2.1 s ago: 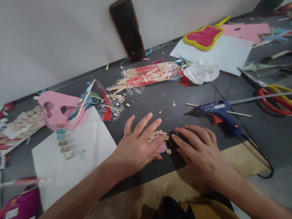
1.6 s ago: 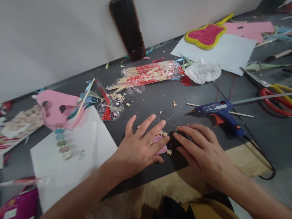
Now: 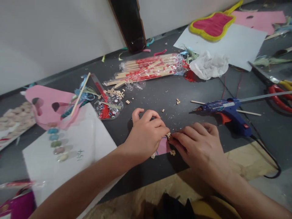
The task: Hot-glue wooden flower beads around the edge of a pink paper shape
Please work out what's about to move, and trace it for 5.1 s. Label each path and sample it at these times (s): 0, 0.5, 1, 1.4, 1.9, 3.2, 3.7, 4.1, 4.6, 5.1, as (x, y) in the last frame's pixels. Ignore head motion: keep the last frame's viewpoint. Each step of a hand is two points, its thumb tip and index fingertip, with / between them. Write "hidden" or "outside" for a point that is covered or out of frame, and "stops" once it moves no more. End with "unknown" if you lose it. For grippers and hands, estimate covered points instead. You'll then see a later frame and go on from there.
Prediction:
blue hot glue gun: (229, 111) (229, 111) (229, 111) (229, 110) (263, 151) (246, 179) (249, 141) (229, 117) (227, 115) (227, 115)
wooden flower bead: hidden (198, 152) (198, 152) (194, 167) (187, 191) (185, 174) (162, 170) (160, 168) (162, 167) (161, 164)
left hand: (163, 129)/(169, 134) (144, 127)/(155, 125) (191, 164)/(191, 161) (201, 160)/(204, 162) (181, 193)/(190, 196) (181, 179)/(185, 175) (161, 175)/(162, 171) (158, 171)/(160, 169) (164, 170)/(161, 169) (141, 171)/(148, 164)
right hand: (174, 136)/(173, 139) (196, 140)/(190, 134) (248, 137)/(251, 129) (230, 122)/(233, 114) (275, 158)/(255, 155) (251, 196)/(234, 189) (261, 152)/(238, 148) (240, 124)/(253, 127) (181, 175)/(173, 172) (161, 169)/(165, 167)

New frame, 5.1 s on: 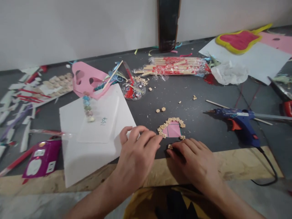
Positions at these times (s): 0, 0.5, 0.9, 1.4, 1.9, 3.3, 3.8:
wooden flower bead: (170, 147) (168, 137) (167, 137) hidden hidden (167, 138) hidden
left hand: (156, 142)/(163, 138) (161, 135)/(165, 135) stops
right hand: (171, 149)/(174, 149) (171, 138)/(173, 138) (170, 136)/(170, 138) (169, 136)/(169, 137) (170, 137)/(170, 135) (169, 140)/(171, 138) (170, 135)/(169, 137)

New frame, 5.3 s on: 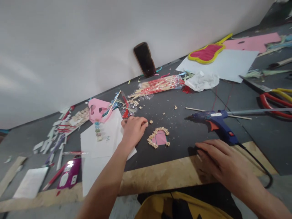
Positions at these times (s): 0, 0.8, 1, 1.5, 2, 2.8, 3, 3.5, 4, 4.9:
blue hot glue gun: (215, 120) (216, 119) (216, 118) (226, 141) (211, 156) (207, 156) (207, 156) (222, 127) (217, 121) (212, 121)
wooden flower bead: (147, 124) (155, 151) (158, 155) (166, 151) (164, 150) (164, 152) (164, 151) (155, 148) (155, 145) (158, 150)
left hand: (146, 124)/(147, 124) (151, 153)/(155, 151) (154, 156)/(157, 153) (163, 153)/(166, 150) (161, 153)/(164, 147) (162, 153)/(164, 149) (162, 152)/(164, 149) (152, 151)/(155, 147) (153, 147)/(155, 146) (145, 152)/(150, 149)
right hand: (201, 152)/(196, 145) (217, 132)/(227, 130) (215, 126)/(225, 125) (223, 153)/(213, 152) (208, 170)/(201, 169) (204, 171)/(199, 169) (204, 173)/(199, 169) (218, 133)/(224, 142) (219, 132)/(218, 128) (157, 153)/(165, 154)

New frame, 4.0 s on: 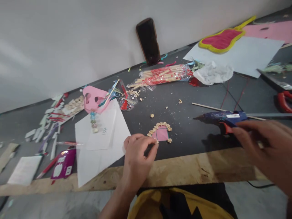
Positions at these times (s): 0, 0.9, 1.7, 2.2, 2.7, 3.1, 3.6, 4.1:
wooden flower bead: (157, 142) (161, 147) (161, 142) stops
left hand: (154, 143)/(156, 143) (145, 148)/(150, 145) (143, 150)/(153, 143) (144, 150)/(153, 144) (144, 151)/(154, 142) stops
right hand: (232, 133)/(230, 128) (158, 150)/(166, 151) (161, 142)/(162, 141) stops

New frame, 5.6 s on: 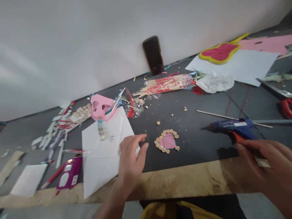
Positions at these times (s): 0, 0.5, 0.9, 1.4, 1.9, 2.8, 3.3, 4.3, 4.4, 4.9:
blue hot glue gun: (236, 129) (241, 129) (243, 128) (252, 155) (229, 162) (222, 161) (230, 128) stops
wooden flower bead: (158, 123) (158, 122) (157, 121) (168, 145) (173, 152) (174, 150) (170, 158) (176, 159) (176, 159) (172, 151)
left hand: (144, 143)/(145, 137) (159, 123)/(159, 122) (157, 123)/(158, 122) (169, 148)/(168, 141) (173, 156)/(173, 149) (172, 153)/(175, 150) (168, 160)/(169, 159) (166, 163)/(166, 161) (162, 161)/(165, 158) (158, 156)/(162, 151)
right hand: (234, 146)/(239, 142) (242, 142)/(255, 136) (246, 141)/(256, 134) (260, 161)/(235, 153) (234, 177)/(218, 177) (224, 178)/(213, 177) (233, 133)/(250, 142) (176, 161)/(180, 160) (177, 159)/(179, 159) (173, 152)/(172, 149)

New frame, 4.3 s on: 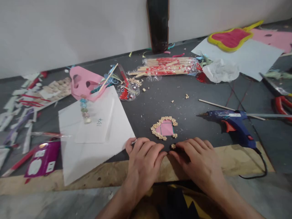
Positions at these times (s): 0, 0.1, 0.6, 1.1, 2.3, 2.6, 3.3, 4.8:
wooden flower bead: (173, 146) (173, 146) (170, 139) stops
left hand: (163, 150)/(164, 148) (160, 148)/(163, 145) (156, 143)/(161, 138) (156, 143)/(161, 138) (156, 144)/(160, 138) (160, 143)/(164, 138) (167, 138)/(170, 137) (147, 89)/(147, 90)
right hand: (174, 149)/(177, 147) (175, 146)/(177, 146) (172, 140)/(171, 137) (170, 140)/(170, 136) (171, 140)/(171, 137) (185, 136)/(183, 132) (185, 139)/(181, 136) (215, 148)/(208, 140)

